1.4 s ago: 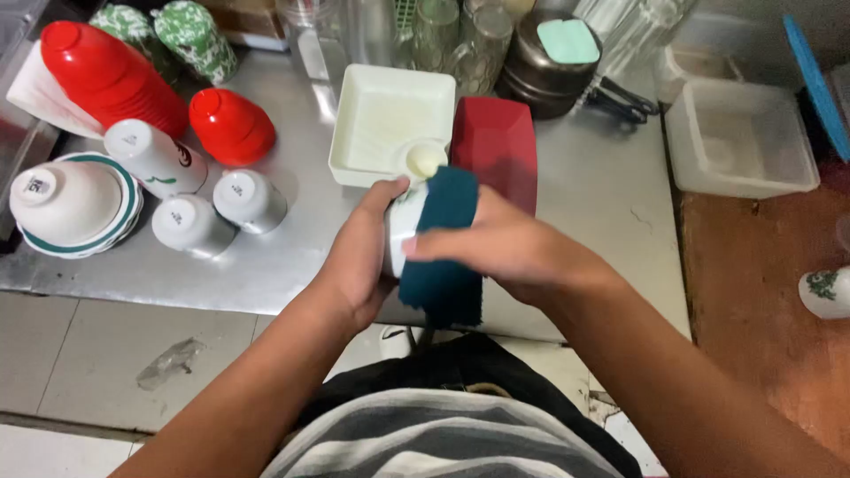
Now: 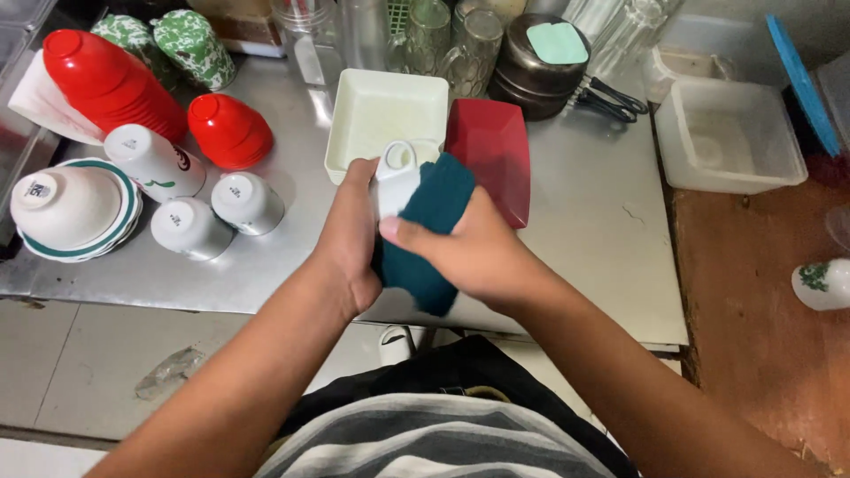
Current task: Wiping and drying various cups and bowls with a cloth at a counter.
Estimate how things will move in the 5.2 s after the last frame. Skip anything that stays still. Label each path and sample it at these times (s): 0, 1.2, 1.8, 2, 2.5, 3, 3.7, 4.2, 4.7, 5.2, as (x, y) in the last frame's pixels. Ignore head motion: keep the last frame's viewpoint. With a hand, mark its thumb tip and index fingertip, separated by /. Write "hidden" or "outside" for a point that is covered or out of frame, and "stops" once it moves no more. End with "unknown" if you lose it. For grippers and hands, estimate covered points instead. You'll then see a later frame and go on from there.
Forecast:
dark teal cloth: (428, 228) (421, 175) (426, 240) (423, 181) (393, 175) (426, 171) (436, 238) (434, 227) (436, 216) (421, 170)
white mug with green floral print: (398, 193) (385, 181) (392, 202) (363, 181) (357, 207) (383, 183) (391, 213) (404, 207) (400, 193) (387, 187)
left hand: (377, 159)/(424, 170) (376, 164)/(422, 173) (372, 141)/(411, 158) (343, 142)/(385, 154) (357, 155)/(405, 147) (373, 159)/(410, 160) (377, 158)/(394, 170) (405, 155)/(390, 143) (385, 143)/(431, 159) (370, 138)/(414, 146)
right hand: (390, 223)/(394, 180) (398, 163)/(412, 160) (428, 160)/(404, 162) (407, 166)/(406, 155) (367, 207)/(390, 152) (420, 162)/(408, 161) (433, 161)/(406, 174) (432, 155)/(411, 164) (442, 142)/(418, 151) (399, 185)/(420, 154)

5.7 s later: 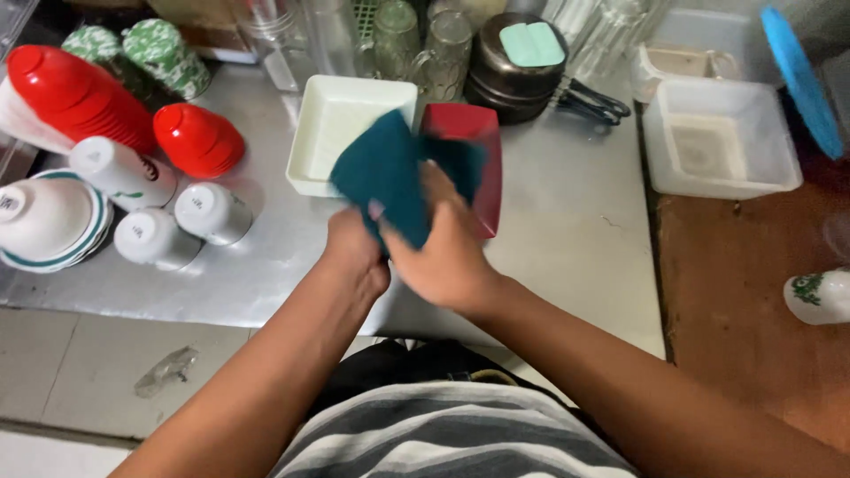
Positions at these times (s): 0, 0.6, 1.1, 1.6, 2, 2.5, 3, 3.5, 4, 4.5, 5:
dark teal cloth: (396, 173) (414, 168) (430, 216) (423, 208) (412, 224) (415, 231) (418, 242) (430, 239) (430, 254) (396, 251) (375, 243)
white mug with green floral print: (377, 193) (388, 185) (388, 186) (377, 166) (361, 197) (381, 202) (388, 204) (396, 205) (335, 250) (310, 244) (289, 237)
left hand: (380, 190)/(396, 177) (368, 182)/(398, 178) (397, 168)/(375, 176) (341, 149)/(380, 140) (348, 164)/(395, 184) (369, 180)/(403, 201) (379, 182)/(392, 195) (409, 196)/(425, 225) (361, 240)/(332, 225) (325, 284)/(345, 231) (300, 260)/(327, 219)
right hand: (376, 206)/(414, 168) (409, 167)/(402, 162) (433, 142)/(402, 163) (408, 175)/(392, 172) (377, 222)/(374, 198) (397, 202)/(395, 192) (404, 209)/(422, 197) (453, 188)/(426, 195) (418, 231)/(438, 227) (387, 221)/(397, 222) (365, 214)/(391, 214)

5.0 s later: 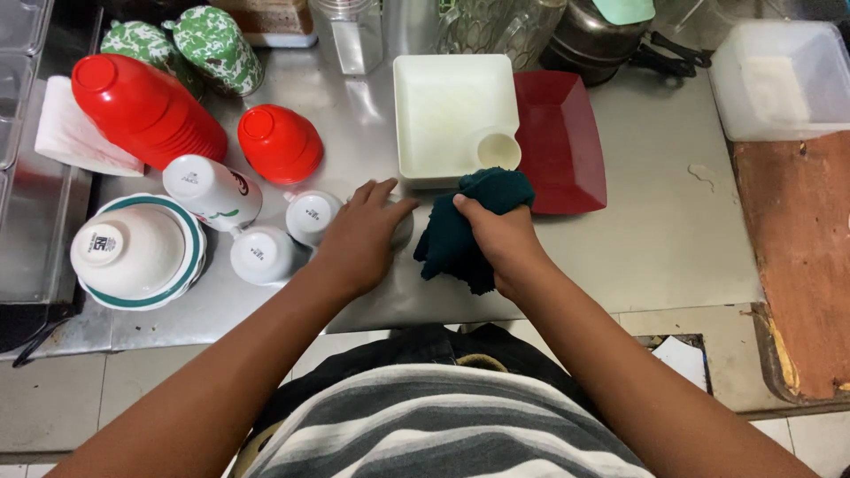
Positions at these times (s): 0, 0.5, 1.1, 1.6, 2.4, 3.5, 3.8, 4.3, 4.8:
dark teal cloth: (465, 226) (460, 228) (499, 122) (632, 152) (661, 182) (669, 181) (652, 205) (663, 185) (685, 212)
white mug with green floral print: (315, 218) (340, 218) (361, 163) (545, 157) (633, 204) (638, 188) (609, 194) (605, 194) (598, 199)
left hand: (385, 244)/(414, 202) (358, 240)/(346, 195) (348, 131)/(392, 138) (538, 88)/(535, 113) (606, 142)/(592, 162) (609, 131)/(601, 148) (594, 139)/(604, 168) (577, 142)/(605, 173) (567, 118)/(599, 135)
right hand: (460, 197)/(476, 194) (455, 196)/(473, 195) (479, 117)/(463, 139) (615, 139)/(553, 114) (625, 191)/(587, 180) (660, 141)/(595, 150) (600, 270)/(579, 217) (617, 197)/(594, 195) (736, 155)/(620, 206)

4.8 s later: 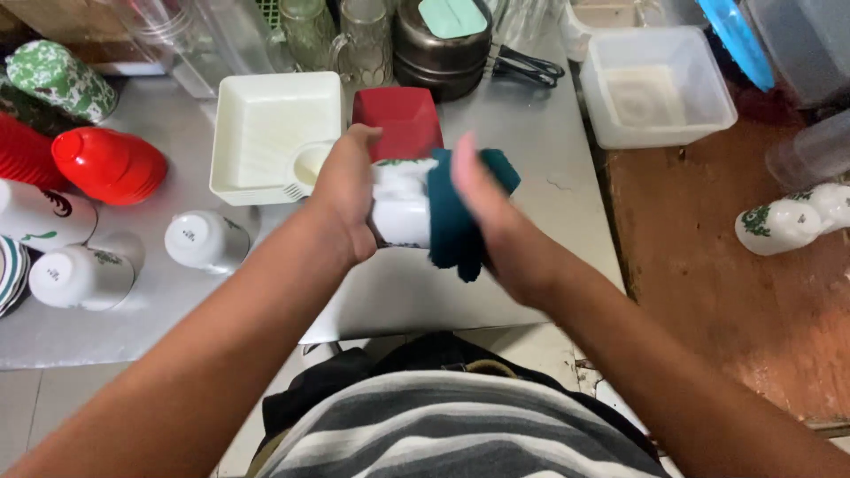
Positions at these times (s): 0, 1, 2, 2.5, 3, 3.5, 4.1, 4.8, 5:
dark teal cloth: (462, 206) (471, 191) (449, 179) (443, 167) (436, 153) (433, 174) (432, 174) (423, 187) (430, 184)
white mug with green floral print: (402, 203) (419, 197) (394, 205) (389, 166) (384, 171) (374, 181) (384, 178) (376, 187) (380, 181)
left hand: (381, 128)/(423, 142) (409, 137)/(423, 152) (404, 147)/(433, 164) (375, 113)/(422, 140) (378, 115)/(418, 150) (362, 114)/(395, 132) (391, 124)/(425, 160) (383, 142)/(405, 168) (383, 127)/(417, 158)
right hand: (474, 146)/(419, 207) (518, 86)/(410, 134) (408, 226)/(401, 209) (383, 207)/(379, 198) (366, 226)/(385, 224) (407, 120)/(367, 139) (358, 239)/(369, 210) (353, 243)/(361, 222) (375, 186)/(368, 195)

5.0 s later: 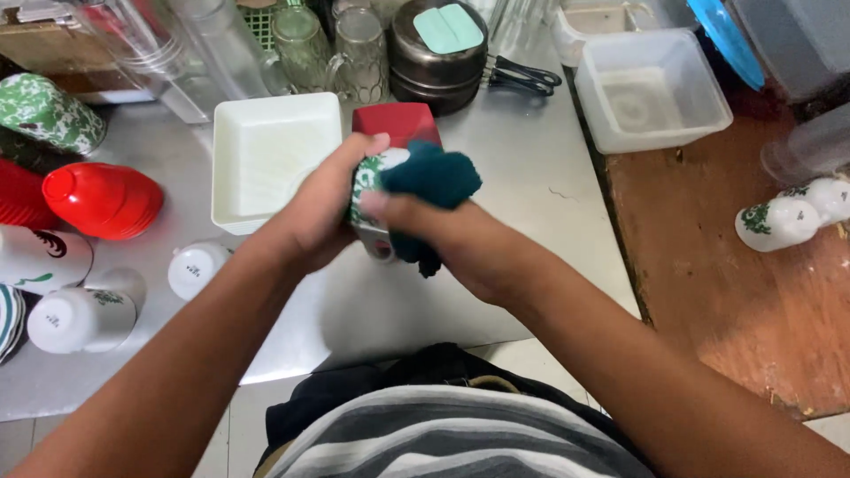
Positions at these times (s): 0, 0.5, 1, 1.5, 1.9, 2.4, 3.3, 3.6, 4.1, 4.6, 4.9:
dark teal cloth: (430, 197) (472, 146) (465, 152) (431, 161) (456, 148) (494, 178) (482, 161) (467, 208) (559, 238) (598, 325) (617, 310)
white mug with green floral print: (377, 193) (400, 198) (401, 181) (415, 188) (427, 194) (440, 201) (411, 171) (413, 209) (493, 204) (572, 259) (573, 270)
left hand: (378, 138)/(414, 167) (391, 146)/(428, 172) (384, 127)/(415, 140) (384, 139)/(416, 137) (403, 139)/(440, 167) (439, 144)/(467, 182) (411, 135)/(451, 156) (423, 168)/(448, 191) (502, 181)/(530, 195) (590, 234)/(594, 241) (592, 226)/(593, 245)
right hand: (375, 202)/(366, 209) (414, 156)/(416, 155) (414, 174)/(411, 156) (389, 200)/(400, 156) (415, 183)/(428, 147) (494, 140)/(475, 151) (469, 138)/(464, 135) (456, 157)/(441, 176) (527, 226)/(534, 218) (628, 284)/(611, 278) (673, 277)/(629, 263)

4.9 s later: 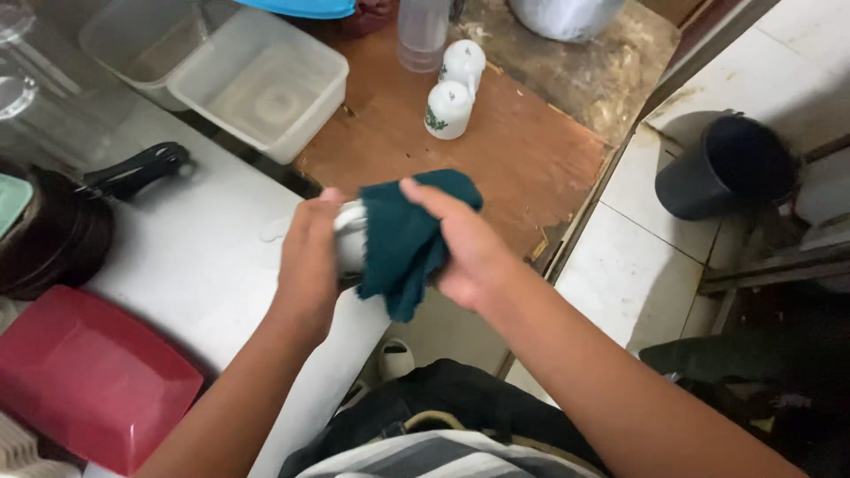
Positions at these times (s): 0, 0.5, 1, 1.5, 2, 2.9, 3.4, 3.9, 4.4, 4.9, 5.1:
dark teal cloth: (405, 239) (378, 234) (395, 219) (384, 210) (440, 153) (364, 193) (366, 183) (394, 173) (412, 190) (400, 205) (405, 193)
white mug with green floral print: (352, 239) (332, 236) (353, 201) (344, 193) (319, 207) (302, 197) (326, 216) (349, 217) (356, 216) (330, 205) (338, 209)
left hand: (327, 199)/(350, 205) (322, 202)/(354, 210) (351, 179)/(381, 182) (337, 174)/(362, 178) (272, 175)/(319, 178) (275, 168)/(321, 164) (303, 172)/(349, 178) (321, 186)/(355, 186) (329, 170)/(344, 178) (295, 201)/(305, 181) (306, 206)/(307, 168)
right hand: (411, 185)/(384, 195) (365, 305)/(358, 253) (344, 243)/(347, 217) (336, 217)/(335, 184) (419, 134)/(409, 146) (329, 224)/(343, 211) (333, 215)/(351, 197) (353, 176)/(360, 177) (372, 165)/(377, 187) (374, 190)/(384, 193) (375, 182)/(378, 194)

